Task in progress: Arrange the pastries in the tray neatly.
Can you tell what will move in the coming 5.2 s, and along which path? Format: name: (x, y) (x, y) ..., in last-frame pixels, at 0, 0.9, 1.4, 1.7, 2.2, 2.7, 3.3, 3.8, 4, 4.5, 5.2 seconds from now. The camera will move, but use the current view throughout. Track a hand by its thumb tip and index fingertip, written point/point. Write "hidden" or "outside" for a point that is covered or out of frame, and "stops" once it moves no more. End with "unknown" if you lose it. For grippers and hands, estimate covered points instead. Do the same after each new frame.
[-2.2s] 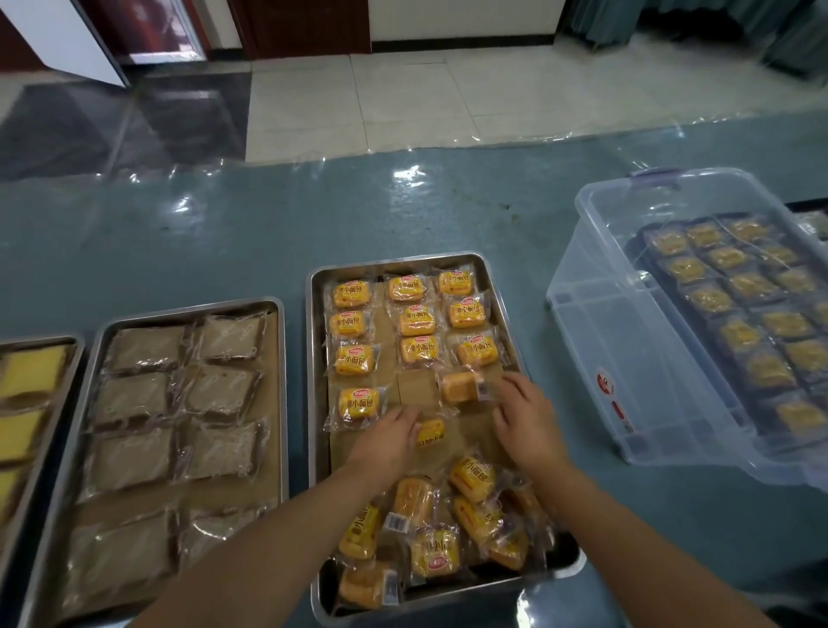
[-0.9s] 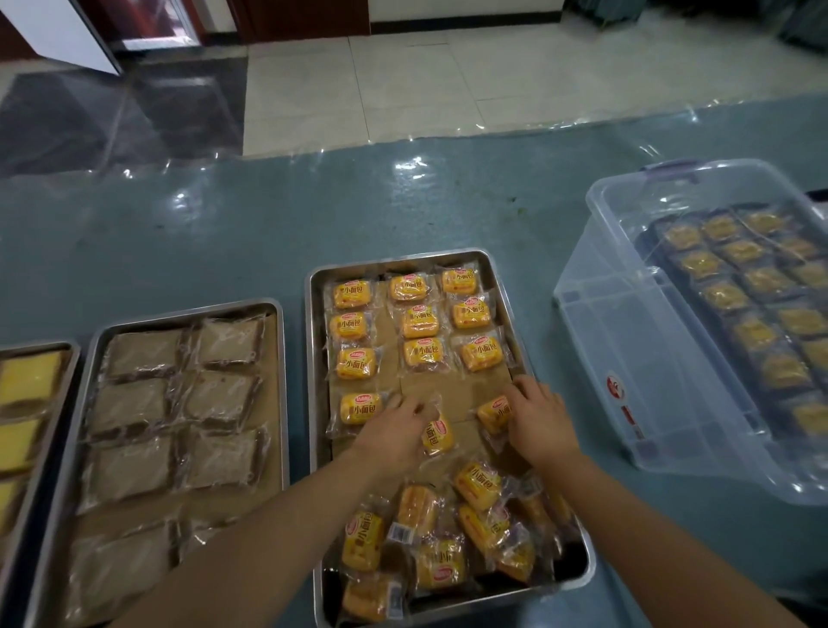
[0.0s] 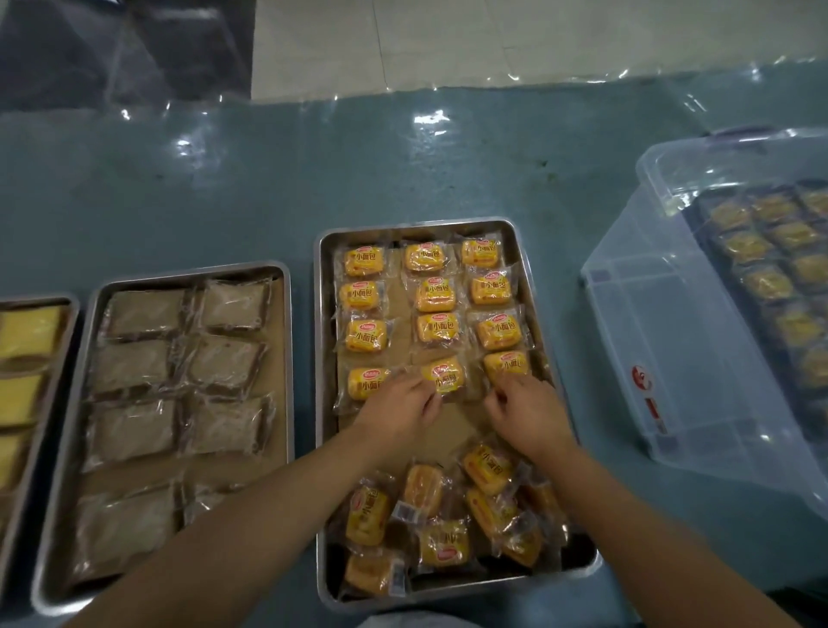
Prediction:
yellow wrapped bun: (367, 514) (379, 465) (385, 437) (372, 441) stops
yellow wrapped bun: (422, 489) (417, 490) (409, 461) (393, 517) (397, 524) (380, 507) (387, 495) hidden hidden hidden (372, 488)
yellow wrapped bun: (374, 574) (374, 574) (374, 574) (374, 574) (374, 574) (374, 574) (374, 574) (374, 574) (374, 574) (374, 574) (361, 542)
yellow wrapped bun: (486, 467) (486, 467) (486, 467) (486, 467) (491, 468) (485, 471) (474, 459) (467, 424) stops
yellow wrapped bun: (492, 510) (492, 510) (492, 510) (492, 510) (492, 510) (492, 510) (492, 510) (492, 510) (484, 500) (455, 471) (455, 469)
left hand: (435, 394)/(427, 403) (376, 527)/(372, 486) (363, 463)/(384, 421) (359, 519)/(381, 491) (385, 542)/(401, 503) (389, 548)/(382, 530) (361, 530)/(388, 489) (375, 528)/(406, 478) (389, 520)/(424, 478) (386, 532)/(403, 488) (367, 538)/(368, 504)
right hand: (492, 394)/(497, 403) (419, 505)/(420, 455) (427, 485)/(427, 482) (455, 544)/(433, 531) (462, 503)/(454, 492) (441, 547)/(426, 517) (477, 475)/(477, 432) (490, 459)/(484, 421) (476, 517)/(496, 476) (475, 515)/(453, 456) (460, 532)/(452, 516)

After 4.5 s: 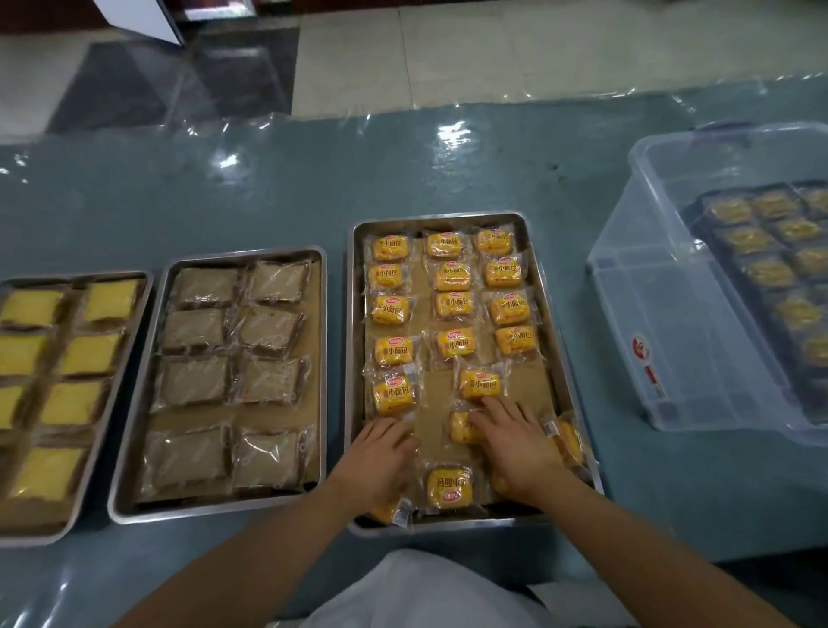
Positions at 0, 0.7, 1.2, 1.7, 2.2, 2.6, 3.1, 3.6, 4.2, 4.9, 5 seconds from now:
yellow wrapped bun: (391, 511) (382, 480) (394, 491) (399, 496) hidden hidden hidden (393, 490) stops
yellow wrapped bun: (449, 487) (449, 487) (449, 487) (448, 492) (463, 457) (467, 463) (466, 486) stops
yellow wrapped bun: hidden hidden hidden hidden hidden (515, 483) (519, 480) (538, 433) (529, 381) stops
left hand: (404, 472)/(420, 436) (388, 472)/(390, 448) (387, 477)/(407, 451) (384, 478)/(403, 465) (436, 479)/(440, 438) (460, 463)/(464, 427) (442, 476)/(470, 449) (444, 458)/(460, 438) (484, 412)/(483, 377) (483, 455)/(509, 431) (495, 458)/(524, 422)
right hand: (484, 461)/(465, 408) (470, 470)/(463, 458) (487, 483)/(480, 474) (459, 489)/(445, 457) (453, 465)/(463, 449) (519, 464)/(513, 457) (545, 488)/(562, 475) (571, 448)/(562, 448) (560, 382)/(555, 381) (548, 462)/(541, 426) (550, 462)/(547, 423)

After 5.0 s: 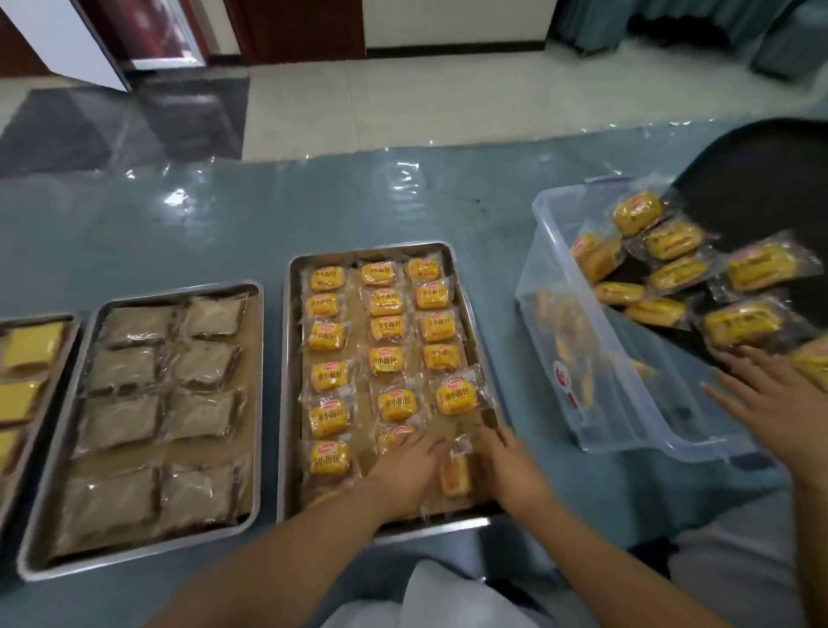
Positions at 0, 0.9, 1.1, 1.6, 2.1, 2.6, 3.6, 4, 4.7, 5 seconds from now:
yellow wrapped bun: (454, 473) (454, 473) (452, 474) (463, 470) (472, 487) (474, 448) (455, 441) (457, 442) (446, 434) hidden
yellow wrapped bun: hidden (501, 445) (499, 445) (504, 444) (506, 432) (519, 426) (472, 488) (469, 482) (469, 482) hidden
left hand: (425, 469)/(450, 433) (401, 498)/(424, 480) (428, 489)/(436, 467) (441, 495)/(466, 475) (442, 488)/(466, 459) (466, 460)/(460, 429) (458, 489)/(468, 464) (439, 454)/(443, 435) (335, 346)/(336, 328) (312, 291)/(323, 274)
right hand: (475, 468)/(471, 431) (516, 443)/(523, 442) (515, 441)/(522, 441) (522, 450)/(530, 449) (525, 442)/(534, 443) (540, 440)/(545, 439) (500, 505)/(481, 485) (476, 439)/(465, 420) (389, 333)/(383, 326) (345, 287)/(339, 284)

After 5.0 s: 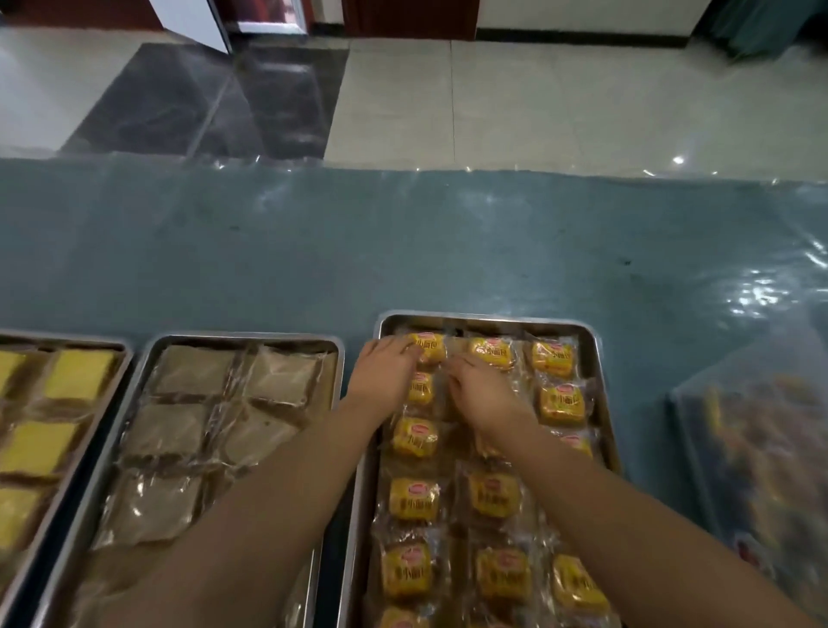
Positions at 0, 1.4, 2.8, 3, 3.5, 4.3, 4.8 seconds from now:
yellow wrapped bun: (406, 567) (406, 567) (406, 567) (406, 567) (406, 567) (406, 567) (410, 591)
yellow wrapped bun: (418, 387) (415, 409) (414, 391) stops
yellow wrapped bun: (415, 436) (415, 436) (414, 455) (414, 448) stops
yellow wrapped bun: (414, 499) (414, 499) (414, 499) (414, 499) (415, 515) (411, 500) (410, 497)
left hand: (406, 367)/(421, 345) (396, 433)/(407, 406) (398, 474)/(409, 439) (398, 467)/(411, 427) (395, 582)/(409, 552) (381, 533)/(408, 486) (395, 627)/(400, 579)
right hand: (452, 376)/(442, 367) (430, 428)/(422, 403) (434, 476)/(422, 448) (435, 470)/(422, 440) (440, 579)/(418, 545) (435, 550)/(414, 500) (431, 625)/(419, 577)

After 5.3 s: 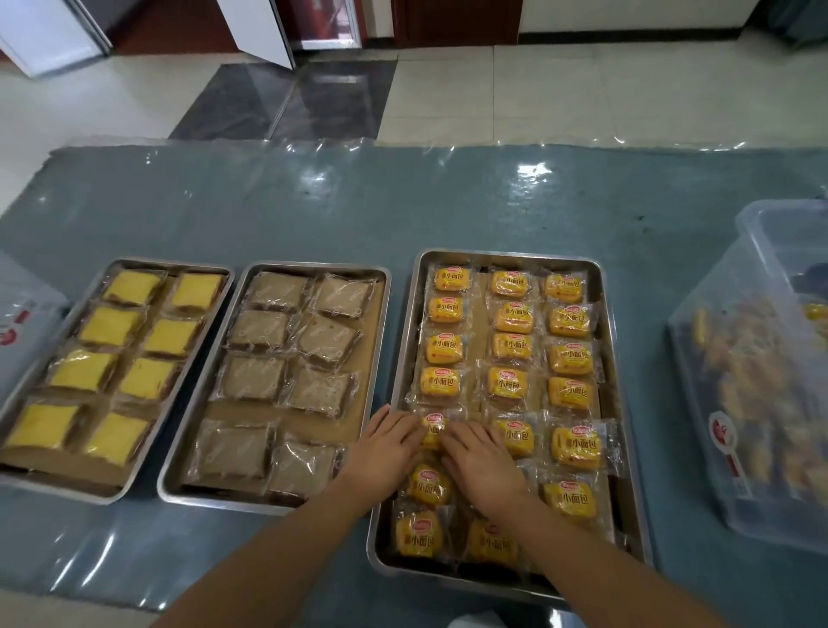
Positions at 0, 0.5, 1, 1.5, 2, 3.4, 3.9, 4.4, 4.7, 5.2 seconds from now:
left hand: (419, 457)/(425, 429) (406, 507)/(413, 482) (418, 551)/(422, 524) (415, 555)/(423, 519) (473, 445)/(487, 413) (479, 305)/(509, 273) (494, 340)/(507, 316) (492, 325)/(505, 301) (513, 360)/(515, 341) (480, 380)/(506, 348)
right hand: (446, 458)/(439, 435) (452, 500)/(434, 470) (436, 544)/(426, 519) (439, 556)/(429, 524) (502, 452)/(497, 432) (520, 305)/(511, 273) (519, 346)/(509, 318) (521, 351)/(512, 304) (525, 353)/(516, 333) (529, 382)/(510, 347)

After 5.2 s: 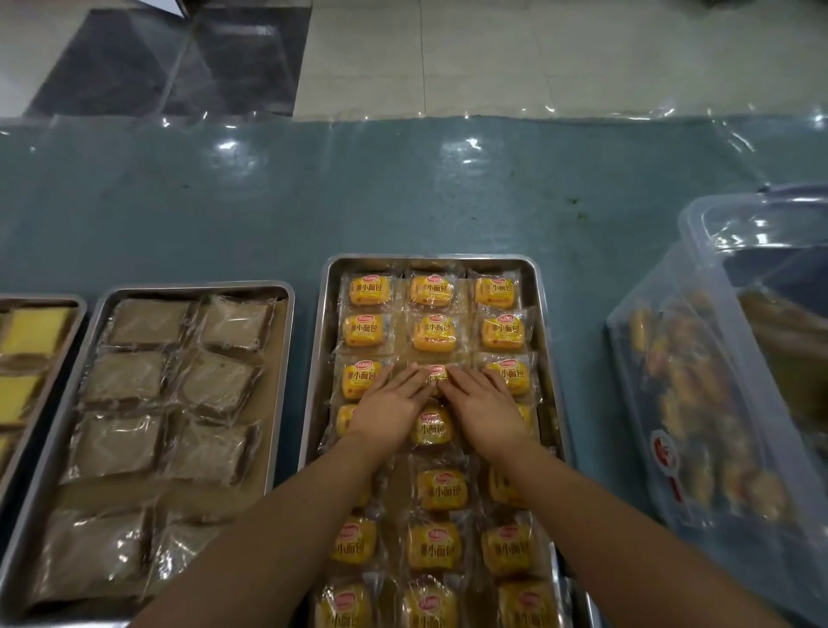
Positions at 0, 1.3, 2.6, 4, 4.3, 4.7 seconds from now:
yellow wrapped bun: (431, 606) (431, 606) (431, 606) (444, 610) (442, 621) (442, 621)
left hand: (406, 412)/(433, 371) (395, 452)/(426, 408) (422, 566)/(428, 533) outside/(433, 597) (465, 579)/(464, 526) (471, 451)/(486, 420)
right hand: (461, 410)/(437, 372) (457, 456)/(440, 418) (449, 579)/(438, 545) (479, 627)/(455, 588) (511, 576)/(491, 542) (537, 437)/(525, 427)

